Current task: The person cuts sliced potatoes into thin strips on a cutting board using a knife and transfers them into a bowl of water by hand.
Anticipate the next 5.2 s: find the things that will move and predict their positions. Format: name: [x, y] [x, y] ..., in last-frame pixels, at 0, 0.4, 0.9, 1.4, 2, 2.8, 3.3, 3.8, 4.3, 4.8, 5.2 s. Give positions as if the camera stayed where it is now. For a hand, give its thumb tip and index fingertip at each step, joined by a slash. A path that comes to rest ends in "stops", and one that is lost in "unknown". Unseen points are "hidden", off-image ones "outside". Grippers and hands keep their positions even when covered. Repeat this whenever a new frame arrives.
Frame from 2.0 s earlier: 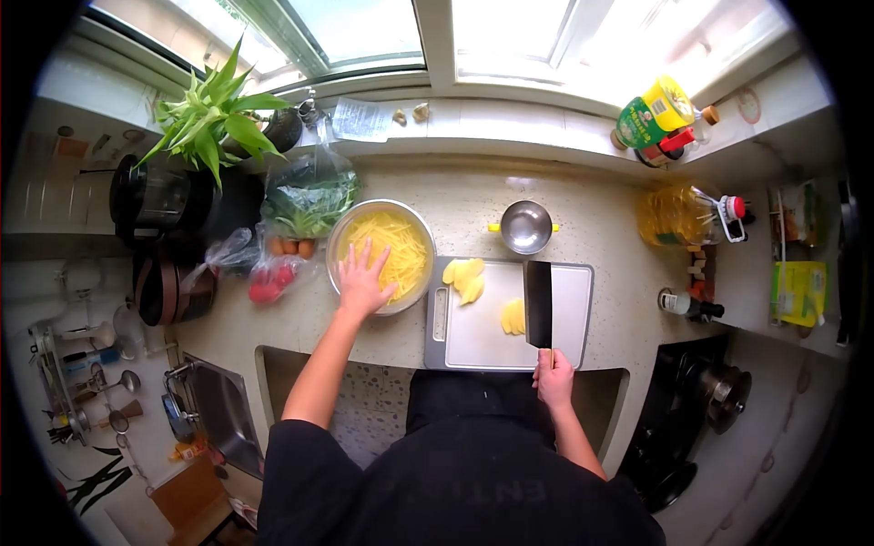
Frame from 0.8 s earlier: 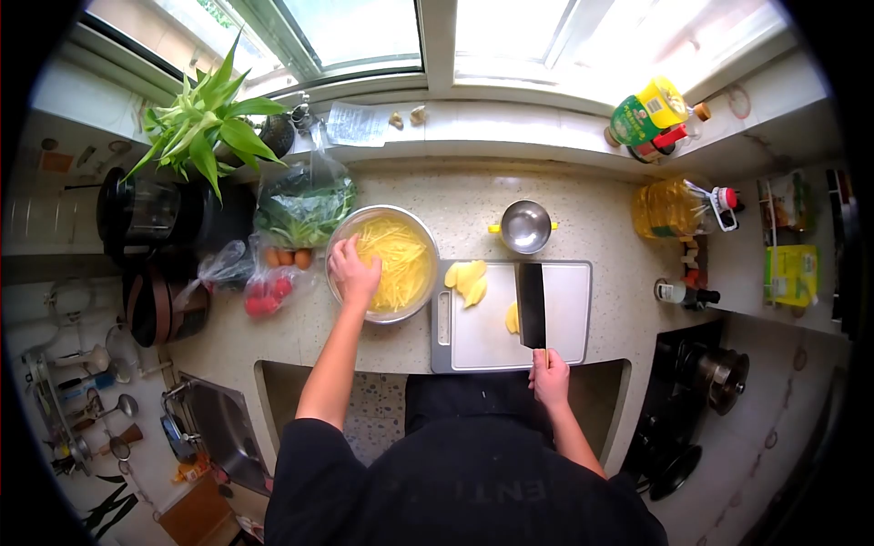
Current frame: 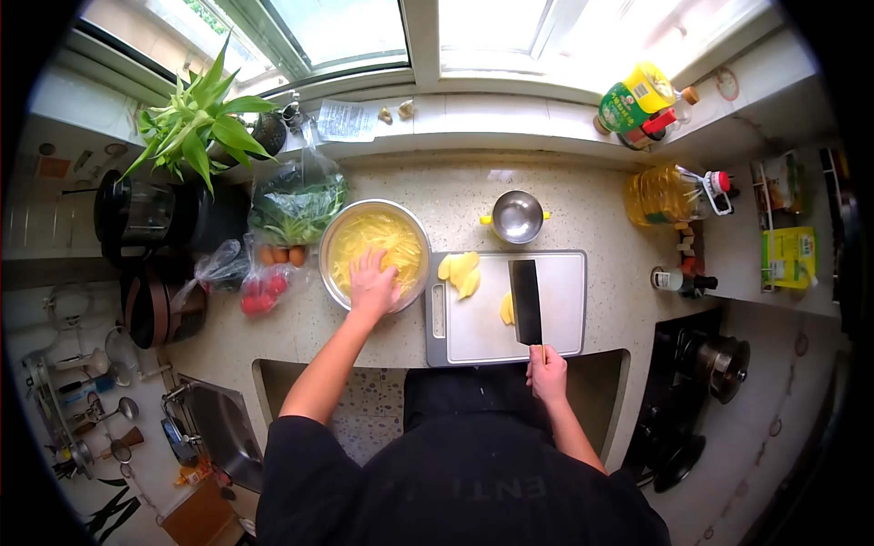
cleaver with wooden handle: [526, 308] [525, 308] [529, 310] [547, 315] [550, 326] [538, 329] stops
left hand: [395, 286]/[397, 264] [373, 278]/[370, 254] [385, 269]/[383, 246] [425, 289]/[425, 264] [508, 322]/[525, 311] stops
right hand: [532, 345]/[532, 363] [531, 345]/[531, 362] [533, 346]/[533, 363] [549, 352]/[548, 367] [554, 363]/[559, 369] [543, 368]/[550, 373] [540, 368]/[548, 372] [538, 369]/[546, 372] [535, 368]/[545, 373] [531, 363]/[540, 368] [538, 368]/[546, 372]

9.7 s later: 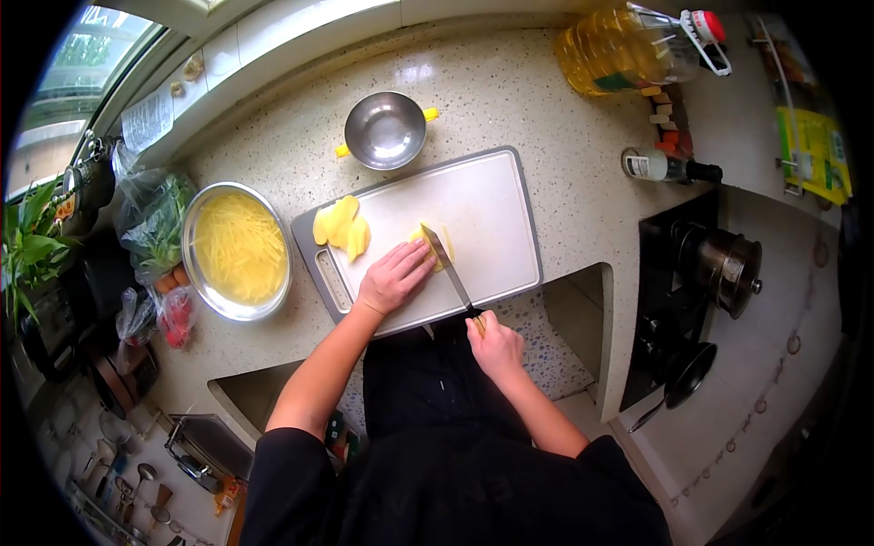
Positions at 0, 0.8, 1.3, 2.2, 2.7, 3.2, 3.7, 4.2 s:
cleaver with wooden handle: [449, 270] [452, 275] [449, 269] [450, 274] [451, 271] [471, 269] [463, 273] [461, 271]

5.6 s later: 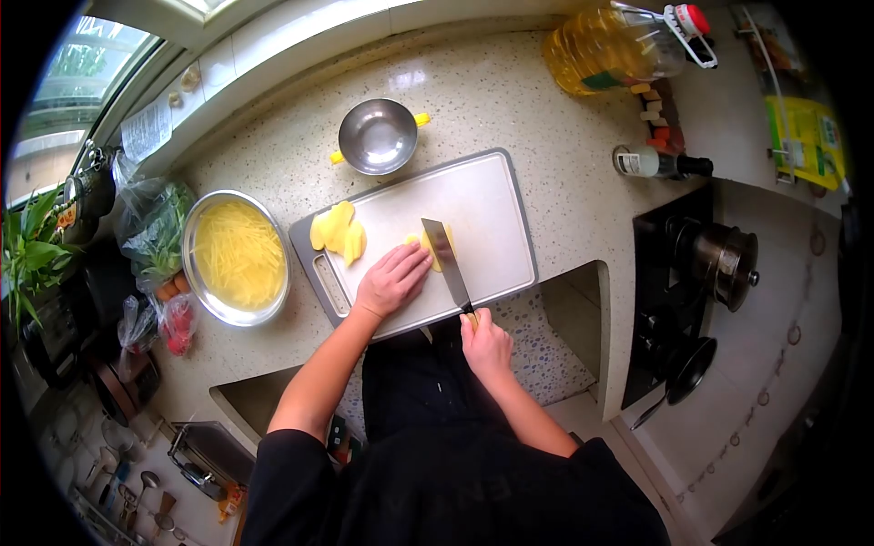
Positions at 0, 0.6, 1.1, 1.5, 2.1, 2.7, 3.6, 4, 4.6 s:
cleaver with wooden handle: [447, 265] [447, 275] [445, 264] [450, 273] [449, 274] [464, 269] [443, 273] [458, 266] [443, 276]
right hand: [461, 319]/[476, 318] [465, 330]/[479, 327] [462, 318]/[475, 317] [466, 328]/[480, 325] [467, 330]/[480, 327] [478, 327]/[491, 325] [459, 328]/[474, 326] [468, 320]/[481, 320] [461, 332]/[475, 330]

